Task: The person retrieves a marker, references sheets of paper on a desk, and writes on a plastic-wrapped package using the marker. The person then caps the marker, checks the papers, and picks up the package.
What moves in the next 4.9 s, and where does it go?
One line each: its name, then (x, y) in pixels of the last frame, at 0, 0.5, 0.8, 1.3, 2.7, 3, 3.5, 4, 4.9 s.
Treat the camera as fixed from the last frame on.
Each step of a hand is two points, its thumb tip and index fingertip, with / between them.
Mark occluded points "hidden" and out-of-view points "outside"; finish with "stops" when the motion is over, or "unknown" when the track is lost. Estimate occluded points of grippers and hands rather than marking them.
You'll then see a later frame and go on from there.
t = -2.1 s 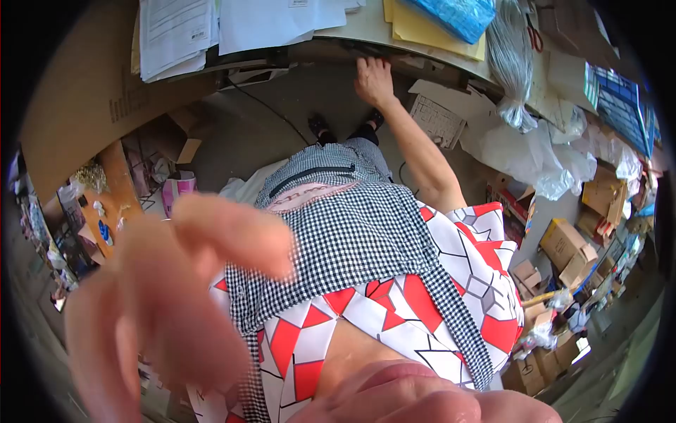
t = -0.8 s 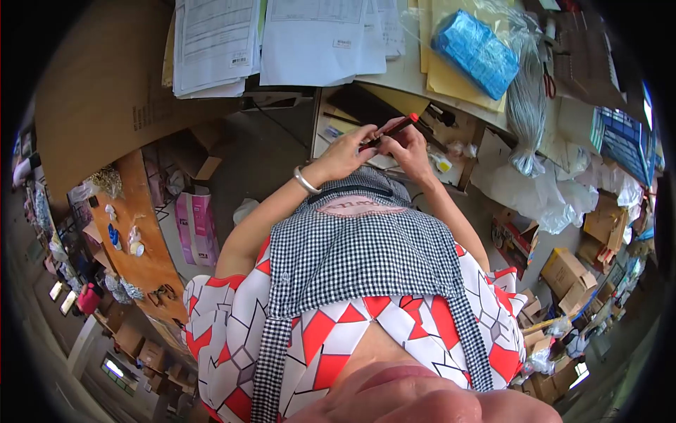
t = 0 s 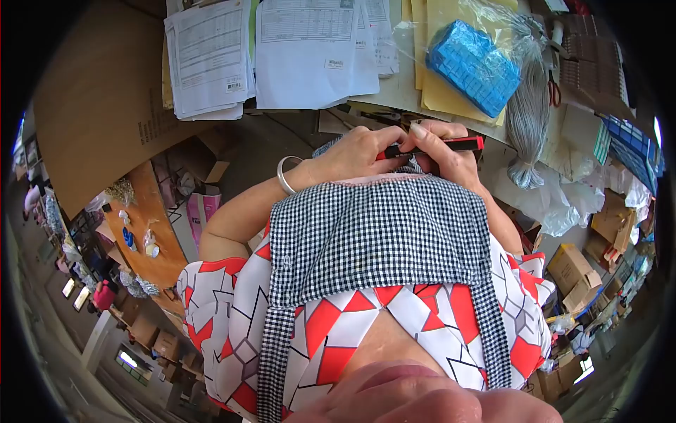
black marker with red ends: (444, 145) (516, 49) (374, 69) (368, 69) (366, 74) (366, 68) (348, 56) (389, 46) (489, 40)
red marker cap: (382, 155) hidden hidden hidden (183, 129) (255, 69) hidden hidden hidden
white paper sheet: (305, 53) (303, 51) (305, 51) (216, 54) (223, 59) (224, 49) stops
left hand: (404, 166)/(400, 148) (324, 106)/(319, 74) (313, 92)/(318, 78) (186, 93)/(196, 84) (182, 109)/(172, 127) (264, 55)/(262, 47) (309, 6)/outside (302, 7)/outside (326, 7)/outside
right hand: (412, 127)/(407, 150) (508, 49)/(498, 34) (365, 80)/(362, 61) (366, 81)/(359, 64) (360, 88)/(355, 68) (360, 83)/(354, 63) (344, 70)/(337, 52) unknown

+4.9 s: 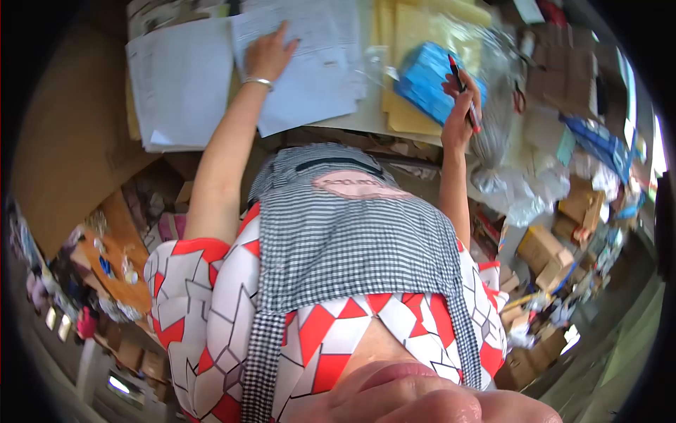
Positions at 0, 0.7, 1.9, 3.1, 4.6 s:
black marker with red ends: (464, 93) (482, 95) (484, 93) (483, 102) (493, 107)
left hand: (296, 42)/(288, 24) (315, 38)/(306, 20) (317, 37)/(307, 19) (300, 37)/(290, 19) (316, 38)/(308, 18)
right hand: (469, 90)/(460, 72) (471, 78)/(472, 78) (472, 77)/(473, 79) (469, 83)/(472, 82) (483, 91)/(482, 92)

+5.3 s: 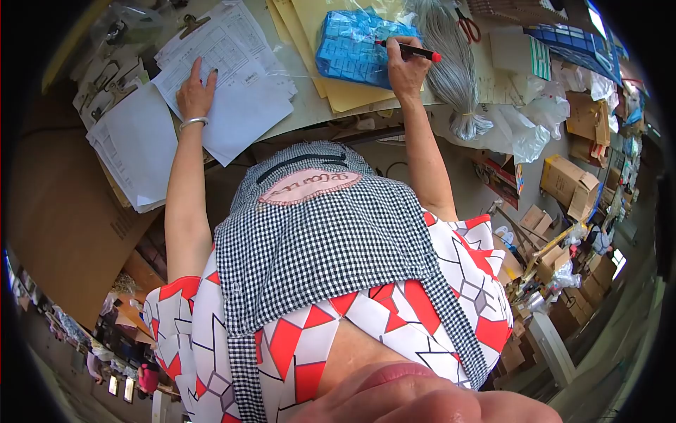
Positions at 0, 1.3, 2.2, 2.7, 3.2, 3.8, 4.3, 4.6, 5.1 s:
black marker with red ends: (410, 49) (419, 54) (398, 69) (402, 75) (425, 56) (425, 57) (425, 61) (441, 65) (435, 56)
left hand: (215, 73)/(200, 59) (212, 75)/(198, 63) (188, 89)/(174, 76) (193, 89)/(181, 74) (215, 73)/(203, 58) stops
right hand: (391, 40)/(394, 45) (397, 47)/(398, 54) (376, 54)/(376, 50) (380, 60)/(380, 58) (406, 42)/(408, 41) (407, 46)/(407, 49) (406, 50)/(406, 54) (426, 52)/(425, 55) (419, 46)/(418, 50)

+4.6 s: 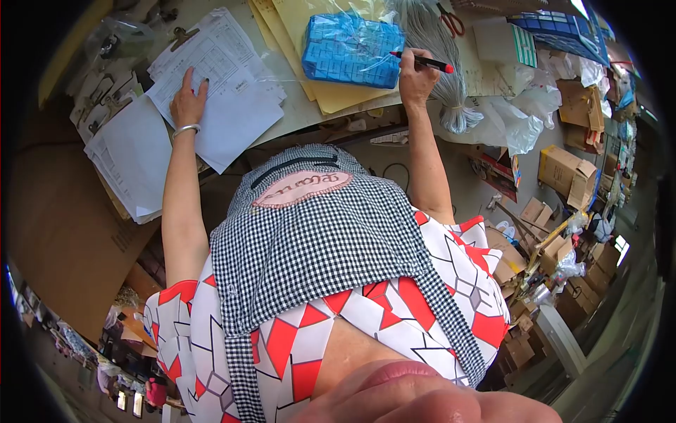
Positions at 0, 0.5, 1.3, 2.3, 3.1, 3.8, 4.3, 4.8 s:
black marker with red ends: (424, 61) (417, 53) (428, 60) (442, 74) (442, 76) (447, 65) (395, 67) (394, 68)
right hand: (407, 50)/(407, 53) (400, 45)/(400, 49) (411, 50)/(412, 54) (428, 60)/(421, 61) (421, 62)/(422, 62) (429, 53)/(431, 53) (373, 57)/(377, 56) (371, 57)/(374, 52)

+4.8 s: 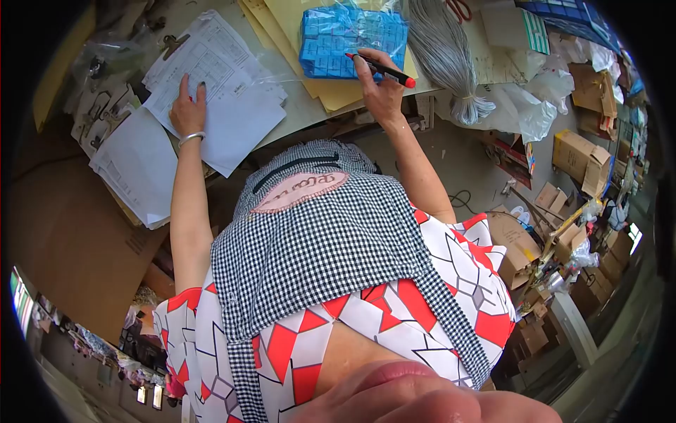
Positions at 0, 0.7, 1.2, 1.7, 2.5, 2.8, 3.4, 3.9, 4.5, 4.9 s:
black marker with red ends: (382, 70) (370, 79) (386, 88) (367, 105) (342, 163) (348, 130) (349, 191) stops
red marker cap: hidden hidden (190, 108) (307, 130) (319, 134) (323, 135) (333, 199) stops
wooden desk drawer: (338, 127) (338, 127) (338, 127) (338, 127) (338, 127) (330, 139) (329, 144) (333, 154) stops
barcode label sheet with yellow backing: hidden hidden hidden hidden hidden hidden hidden (310, 177) (310, 149) (306, 169)
left hand: (204, 86)/(189, 76) (199, 79)/(186, 73) (201, 104)/(185, 86) (321, 174)/(308, 131) (337, 217)/(334, 198) (311, 207)/(302, 189) (311, 230)/(311, 221) (313, 244)/(316, 238) stops
right hand: (354, 59)/(359, 53) (327, 53)/(331, 47) (346, 87)/(342, 85) (338, 150)/(335, 151) (344, 210)/(342, 216) (352, 178)/(347, 186) (366, 206)/(371, 200) (365, 228)/(371, 224) (335, 155)/(345, 143) (342, 200)/(340, 192)

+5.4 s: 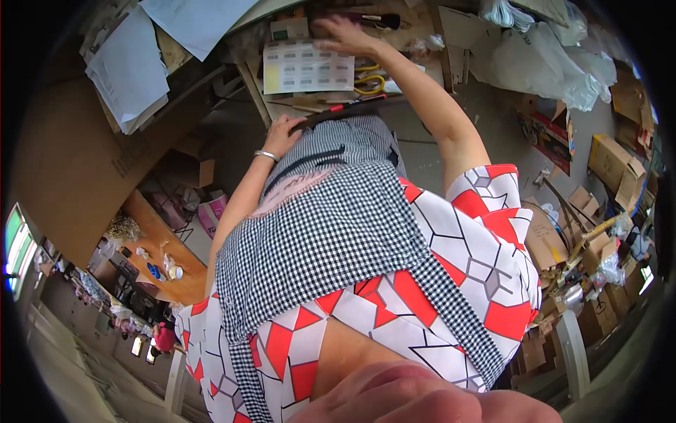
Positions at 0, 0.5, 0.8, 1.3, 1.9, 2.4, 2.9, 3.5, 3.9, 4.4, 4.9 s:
black marker with red cap and white lettering: hidden hidden hidden hidden hidden hidden hidden hidden hidden (364, 12) outside
left hand: (299, 133)/(305, 119) (305, 101)/(309, 88) (303, 98)/(307, 86) (313, 93)/(316, 82) (308, 96)/(311, 85) (306, 105)/(308, 93) (321, 113)/(322, 103) (362, 117)/(357, 113) (326, 146)/(316, 119) (257, 99)/(253, 79) outside
right hand: (322, 48)/(316, 28) outside outside outside outside (334, 5)/outside (398, 35)/(400, 26) (447, 66)/(449, 57) outside (394, 33)/(391, 37) outside

